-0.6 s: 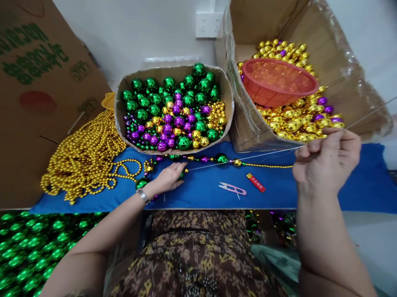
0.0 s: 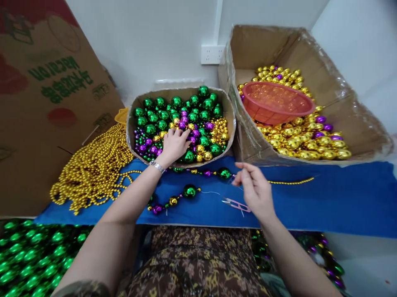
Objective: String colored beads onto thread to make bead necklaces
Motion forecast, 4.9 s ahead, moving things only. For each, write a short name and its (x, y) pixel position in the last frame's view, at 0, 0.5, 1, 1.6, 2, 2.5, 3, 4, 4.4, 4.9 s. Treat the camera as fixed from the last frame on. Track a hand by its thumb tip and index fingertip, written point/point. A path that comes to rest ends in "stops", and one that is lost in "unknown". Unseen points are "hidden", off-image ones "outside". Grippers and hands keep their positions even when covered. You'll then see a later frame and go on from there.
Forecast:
long beading needle: (250, 162) (200, 174) (198, 178) (199, 179) (203, 181) (198, 173) (196, 176) (193, 175) (196, 167) (192, 168)
medium purple bead: (182, 126) (181, 155) (184, 161) (182, 162) (192, 167) (206, 181) (203, 183) (198, 183) (204, 177) (204, 178)
small green bead: hidden hidden hidden hidden hidden hidden hidden (183, 166) (197, 169) (196, 171)
left hand: (189, 140)/(189, 132) (176, 149)/(180, 147) (183, 159)/(183, 153) (185, 161)/(181, 152) (198, 169)/(185, 152) (185, 165)/(186, 159) (157, 159)/(163, 157) (186, 167)/(181, 160) (179, 151)/(186, 145) (178, 159)/(181, 149)
right hand: (244, 171)/(237, 165) (216, 191)/(211, 188) (213, 194)/(206, 190) (214, 194)/(207, 191) (213, 193)/(207, 193) (214, 191)/(210, 190) (211, 191)/(206, 190) (207, 192)/(202, 190) (211, 187)/(207, 186) (212, 188)/(207, 185)

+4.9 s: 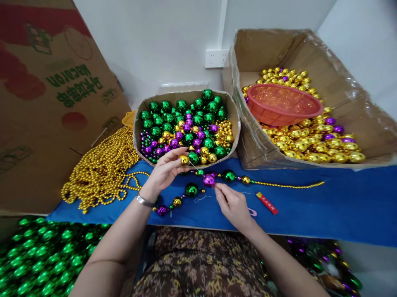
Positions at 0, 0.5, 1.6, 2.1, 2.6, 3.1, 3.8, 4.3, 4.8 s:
long beading needle: (197, 169) (196, 173) (205, 178) (202, 179) (198, 176) (197, 179) (208, 185) (211, 191) (208, 182)
medium purple bead: (209, 180) (208, 182) (209, 184) (207, 185) (206, 185) (205, 188) (217, 193) (220, 201) (217, 199)
small green bead: (200, 172) (199, 174) (205, 178) (201, 179) (199, 176) (198, 179) (209, 186) hidden hidden
medium gold bead: (184, 159) (185, 166) (203, 170) (197, 175) (192, 170) (191, 173) (201, 180) (216, 195) (211, 194)
small purple bead: hidden hidden hidden hidden (181, 158) (181, 160) (194, 172) hidden hidden
left hand: (183, 160)/(186, 150) (188, 170)/(190, 159) (156, 142)/(157, 141) (151, 135)/(148, 138) (181, 157)/(183, 154) (180, 159)/(179, 155) (199, 177)/(195, 171) (212, 189)/(209, 188) (205, 170)/(203, 169)
right hand: (217, 190)/(212, 187) (219, 191)/(213, 186) (211, 190)/(210, 190) (211, 190)/(209, 191) (213, 192)/(212, 195) (213, 194)/(212, 197) (225, 198)/(221, 199) (224, 204)/(221, 195) (214, 189)/(208, 187)

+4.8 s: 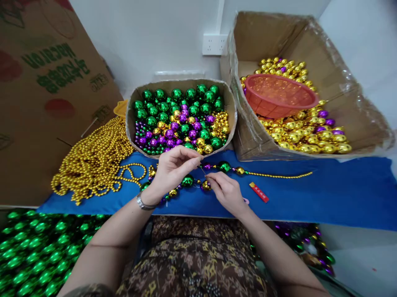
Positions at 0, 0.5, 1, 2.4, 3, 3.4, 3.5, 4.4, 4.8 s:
long beading needle: (203, 172) (213, 165) (203, 173) (203, 177) (220, 156) (226, 153) (229, 152) (217, 164) (221, 174)
medium gold bead: (206, 185) (214, 195) stops
large green bead: hidden (192, 148) (163, 146) (191, 165) (229, 167) (235, 164) (238, 163) (228, 174) (226, 178)
small gold bead: hidden hidden hidden hidden hidden hidden (234, 113) (212, 150) (222, 170)
left hand: (200, 159)/(198, 158) (192, 154)/(197, 143) (152, 139)/(162, 139) (195, 167)/(190, 153) (223, 120)/(227, 119) (226, 116)/(229, 116) (233, 118)/(234, 115) (209, 147)/(206, 146) (221, 167)/(219, 167)
right hand: (209, 179)/(203, 177) (215, 181)/(211, 183) (216, 187)/(212, 186) (213, 187)/(209, 186) (234, 178)/(231, 180) (241, 175)/(237, 177) (243, 175)/(239, 176) (236, 186)/(232, 186) (229, 183)/(227, 183)

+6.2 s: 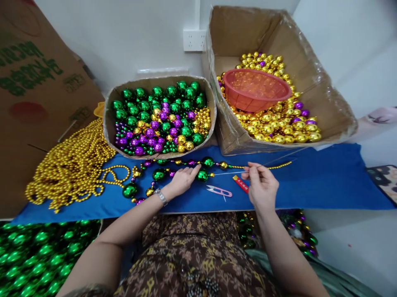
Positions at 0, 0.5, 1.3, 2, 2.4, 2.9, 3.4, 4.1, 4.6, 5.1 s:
long beading needle: (284, 157) (313, 156) (205, 160) (194, 167) (195, 171) (190, 167) (192, 168) (194, 166) (194, 167) (215, 168)
medium purple bead: hidden hidden (160, 144) (178, 152) (184, 162) (196, 172) (203, 177) (204, 176) (205, 176) (217, 175)
small green bead: hidden hidden hidden hidden hidden hidden hidden (178, 153) (180, 156) (215, 168)
left hand: (189, 176)/(199, 165) (186, 177)/(197, 167) (166, 144)/(165, 141) (177, 149)/(179, 146) (192, 165)/(189, 156) (193, 171)/(193, 159) (153, 149)/(155, 147) (177, 151)/(181, 150) (178, 152)/(183, 151) (218, 167)/(219, 167)
right hand: (250, 167)/(247, 164) (269, 160)/(265, 156) (212, 183)/(205, 176) (213, 183)/(206, 177) (213, 184)/(206, 179) (211, 185)/(203, 180) (211, 184)/(205, 182) (212, 185)/(206, 182) (214, 185)/(207, 181) (219, 179)/(216, 176)

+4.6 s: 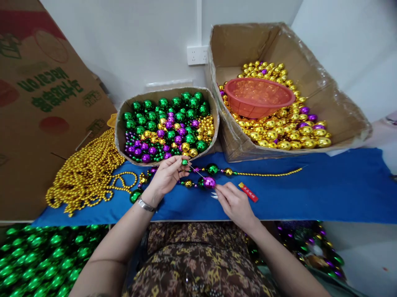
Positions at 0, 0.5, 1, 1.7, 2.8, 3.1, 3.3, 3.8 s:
green, purple and gold bead necklace strand: (190, 172) (185, 169) (188, 168) (201, 175) (209, 169) (197, 170) (196, 170) (191, 175)
long beading needle: (198, 173) (220, 175) (259, 179) (324, 176) (262, 198) stops
medium purple bead: (210, 182) (222, 182) (217, 181) (210, 180) stops
small green bead: (184, 163) (220, 175) hidden hidden hidden hidden hidden hidden
left hand: (183, 159)/(188, 158) (222, 174)/(224, 173) (236, 179)/(237, 183) (218, 161)/(218, 166) (212, 155)/(213, 157) (203, 156)/(204, 158) (199, 157)/(201, 159) (194, 160)/(197, 163)
right hand: (218, 191)/(211, 188) (224, 186)/(221, 182) (252, 171)/(247, 173) (366, 177)/(353, 178) (305, 164)/(310, 167) unknown

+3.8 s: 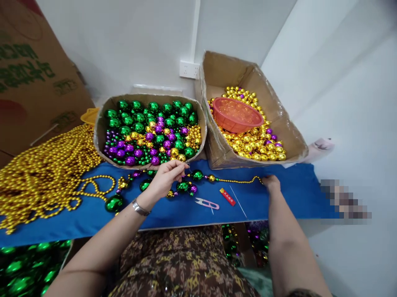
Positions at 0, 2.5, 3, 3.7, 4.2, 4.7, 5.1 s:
green, purple and gold bead necklace strand: (177, 180) (170, 181) (178, 197) (171, 187) (168, 191) (168, 191) (171, 191)
medium gold bead: (171, 194) (171, 178) hidden hidden hidden hidden hidden
large green bead: (183, 187) (174, 161) (174, 170) (174, 178) (169, 177) stops
medium purple bead: (194, 189) (176, 142) (173, 156) (170, 169) (165, 167) (165, 168) (165, 171)
left hand: (186, 164)/(187, 168) (227, 59)/(215, 72) (206, 165)/(200, 171) (191, 150)/(182, 160) (186, 147)/(183, 155) (182, 152)/(184, 149) (182, 159)/(192, 151)

